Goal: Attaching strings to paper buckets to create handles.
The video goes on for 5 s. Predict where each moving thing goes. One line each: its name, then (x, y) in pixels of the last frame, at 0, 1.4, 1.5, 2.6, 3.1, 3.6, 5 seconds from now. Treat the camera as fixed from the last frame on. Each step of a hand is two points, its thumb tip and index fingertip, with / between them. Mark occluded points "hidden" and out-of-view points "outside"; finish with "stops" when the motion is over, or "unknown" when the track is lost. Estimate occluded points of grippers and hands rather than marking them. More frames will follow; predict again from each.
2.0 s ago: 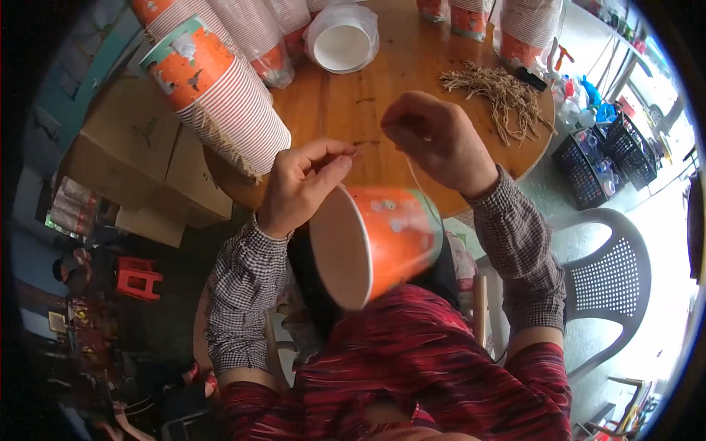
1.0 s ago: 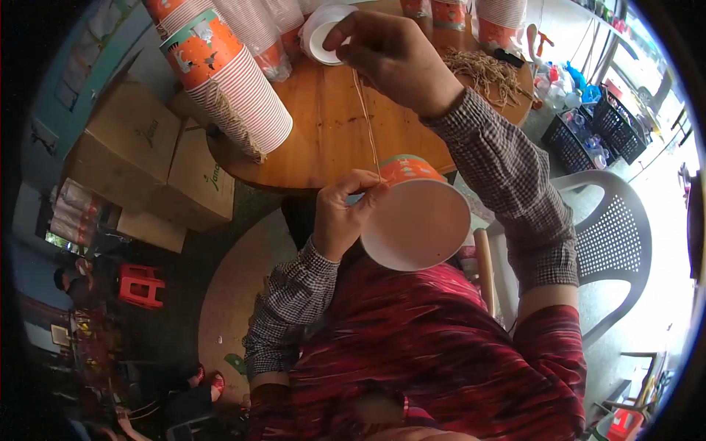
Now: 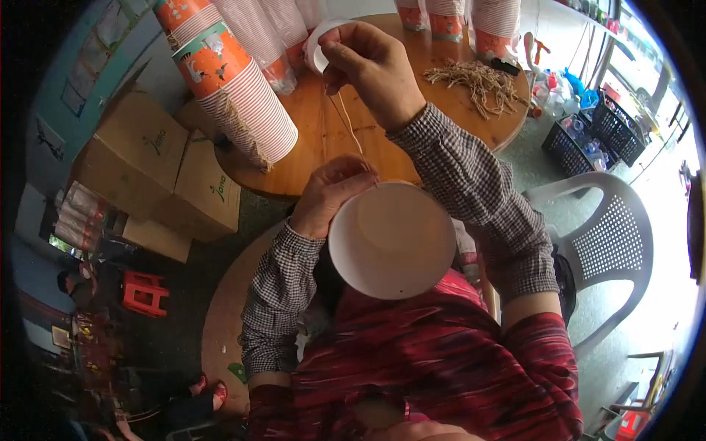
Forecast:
orange Halloween paper bucket: (392, 239) (320, 235) (347, 230) (365, 138) stops
piece of tan twine: (349, 121) (412, 116) (410, 147) (410, 116) (408, 130) (406, 137) (407, 130)
left hand: (370, 174)/(373, 169) (288, 190)/(289, 183) (326, 181)/(327, 173) (371, 170)/(376, 175) (398, 207)/(395, 210) (399, 205)/(381, 217) (351, 173)/(353, 153)
right hand: (329, 41)/(324, 44) (415, 99)/(401, 100) (425, 121)/(406, 125) (445, 122)/(433, 118) (399, 211)/(391, 200) (402, 216)/(402, 211) (427, 175)/(427, 179)

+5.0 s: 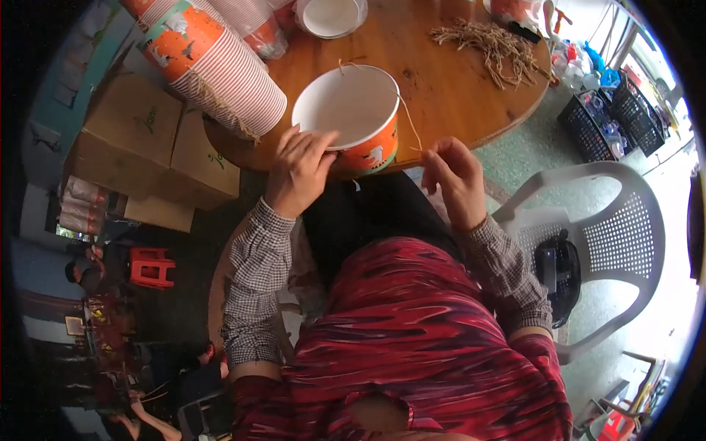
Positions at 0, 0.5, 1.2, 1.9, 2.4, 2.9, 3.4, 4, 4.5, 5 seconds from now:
orange Halloween paper bucket: (349, 117) (383, 178) (400, 227) (405, 219) (399, 225) (388, 233) (378, 241) (368, 253) (365, 260) (368, 260)
piece of tan twine: (403, 105) (398, 167) (406, 204) (412, 207) (409, 211) (399, 214) (422, 226) (384, 210) (385, 207) (393, 212)
left hand: (336, 155)/(337, 133) (373, 186)/(370, 154) (380, 207)/(388, 192) (393, 207)/(399, 192) (392, 212)/(398, 194) (391, 218)/(396, 200) (386, 230)/(382, 220) (382, 211)/(378, 208) (382, 215)/(376, 204) (380, 217)/(385, 210)
right hand: (425, 159)/(425, 163) (407, 178)/(412, 173) (418, 208)/(420, 207) (419, 214)/(427, 210) (417, 219)/(424, 212) (408, 221)/(413, 211) (437, 220)/(437, 213) (397, 214)/(395, 204) stops

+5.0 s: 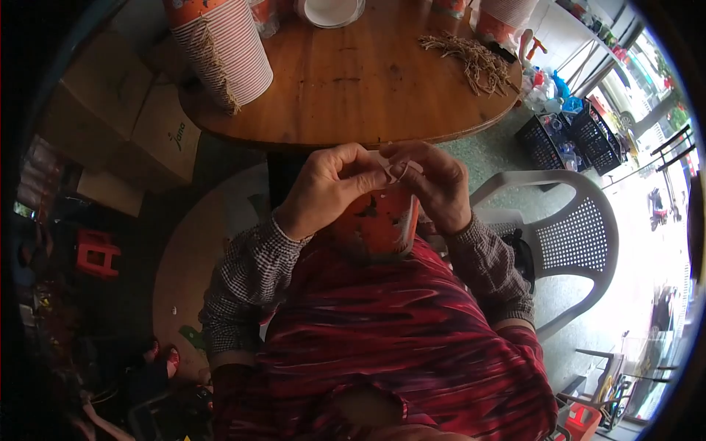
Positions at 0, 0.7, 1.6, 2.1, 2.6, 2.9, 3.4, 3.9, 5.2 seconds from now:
orange Halloween paper bucket: (373, 213) (379, 207) (380, 206) (381, 207) (364, 196) (364, 194) (373, 193) (371, 193) (366, 196)
piece of tan twine: (395, 172) (387, 172) (394, 162) (387, 158) (381, 142) (386, 142) (386, 144) (384, 133) (390, 141)
left hand: (384, 174)/(387, 170) (385, 171)/(391, 168) (384, 173)/(388, 172) (376, 146)/(377, 153) (373, 139)/(373, 144) (367, 137)/(367, 140) (382, 132)/(385, 126) (379, 131)/(380, 123) (385, 135)/(390, 139)
right hand: (397, 173)/(397, 161) (400, 146)/(391, 137) (407, 154)/(410, 155) (412, 161)/(416, 161) (395, 125)/(395, 128) (410, 133)/(410, 132) (401, 145)/(402, 137) (397, 136)/(386, 135) (395, 145)/(396, 140)

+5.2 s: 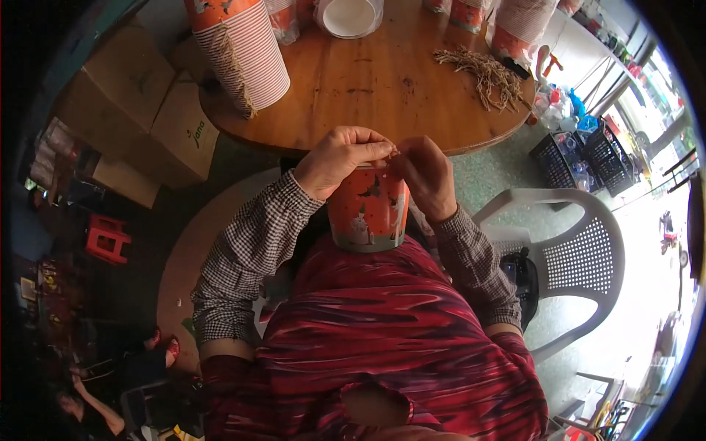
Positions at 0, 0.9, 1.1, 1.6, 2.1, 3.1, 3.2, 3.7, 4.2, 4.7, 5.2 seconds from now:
orange Halloween paper bucket: (368, 204) (366, 205) (365, 205) (363, 204) (367, 205) (377, 207) (378, 207) (376, 208) (387, 196) (386, 202) (391, 204)
piece of tan twine: (394, 152) (392, 155) (395, 154) (386, 155) (388, 162) (398, 173) (397, 172) (396, 171) (411, 178) (418, 179) (386, 189)
left hand: (388, 146)/(394, 151) (385, 154)/(389, 150) (388, 153)/(390, 152) (379, 151)/(380, 153) (382, 166)/(379, 163) (394, 178)/(396, 158) (392, 178)/(395, 159) (396, 178)/(397, 161) (390, 189)/(383, 185) (382, 190)/(381, 186) (383, 181)/(381, 182)
right hand: (398, 156)/(400, 152) (404, 154)/(403, 151) (406, 149)/(404, 151) (399, 151)/(397, 152) (403, 148)/(404, 152) (409, 151)/(406, 152) (406, 153)/(404, 153) (398, 161)/(396, 153) (444, 128)/(434, 113) (434, 146)/(427, 140) (399, 185)/(396, 186)

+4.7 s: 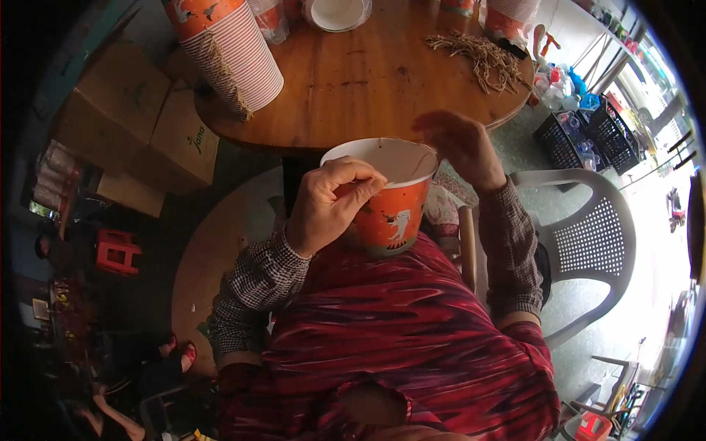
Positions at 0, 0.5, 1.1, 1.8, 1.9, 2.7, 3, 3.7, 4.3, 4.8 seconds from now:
orange Halloween paper bucket: (384, 195) (389, 197) (383, 198) (376, 197) (376, 194) (335, 73) outside outside (204, 7) (202, 7)
piece of tan twine: (416, 169) (383, 181) (390, 183) (413, 184) (414, 195) (326, 60) outside (195, 25) (205, 36) hidden
left hand: (380, 182)/(378, 179) (380, 173)/(378, 175) (385, 190)/(379, 187) (378, 215)/(378, 205) (379, 220)/(381, 211) (291, 87)/(282, 82) (280, 63)/(273, 56) (315, 118)/(314, 115) (318, 120)/(315, 115) (326, 64)/(328, 66)
right hand: (430, 133)/(423, 127) (397, 177)/(394, 177) (399, 177)/(398, 173) (449, 164)/(451, 157) (460, 169)/(461, 162) (368, 115)/(372, 107) outside outside outside outside

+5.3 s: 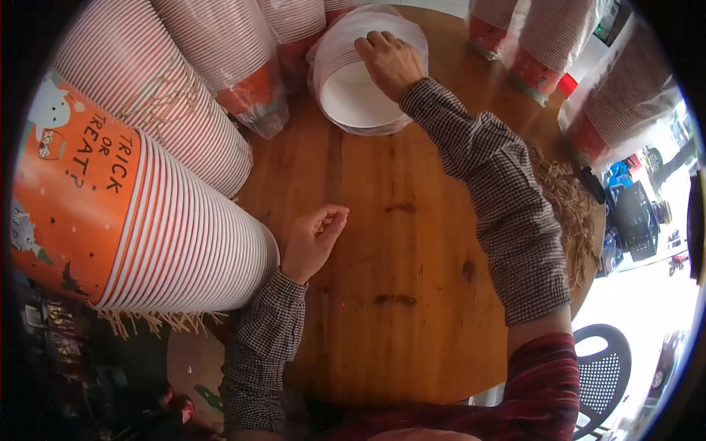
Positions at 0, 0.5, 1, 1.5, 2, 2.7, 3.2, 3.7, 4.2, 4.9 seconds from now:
orange Halloween paper bucket: (362, 94) (369, 109) (373, 243) (360, 267) stops
piece of tan twine: hidden hidden hidden hidden hidden (528, 185) (486, 235) (518, 245) (507, 289) (509, 268)
pile of tan twine pieces: (566, 209) (566, 209) (566, 209) (566, 209) (566, 209) (566, 209) (564, 229) (562, 238) (563, 216) (568, 243)
left hand: (345, 216)/(348, 210) (341, 213)/(341, 203) (289, 205)/(293, 182) (397, 360)/(390, 353) (460, 297)/(468, 284) (449, 288)/(450, 277) (459, 272)/(459, 268) (461, 259)/(450, 280) (462, 309)/(456, 313) (424, 298)/(436, 307)
right hand: (369, 55)/(364, 45) (376, 57)/(372, 47) (432, 164)/(427, 157) (533, 204)/(534, 198) (534, 200)/(533, 198) (527, 183)/(529, 182) (496, 237)/(494, 235) (471, 267)/(466, 260) (552, 201)/(553, 197) (451, 305)/(455, 300)

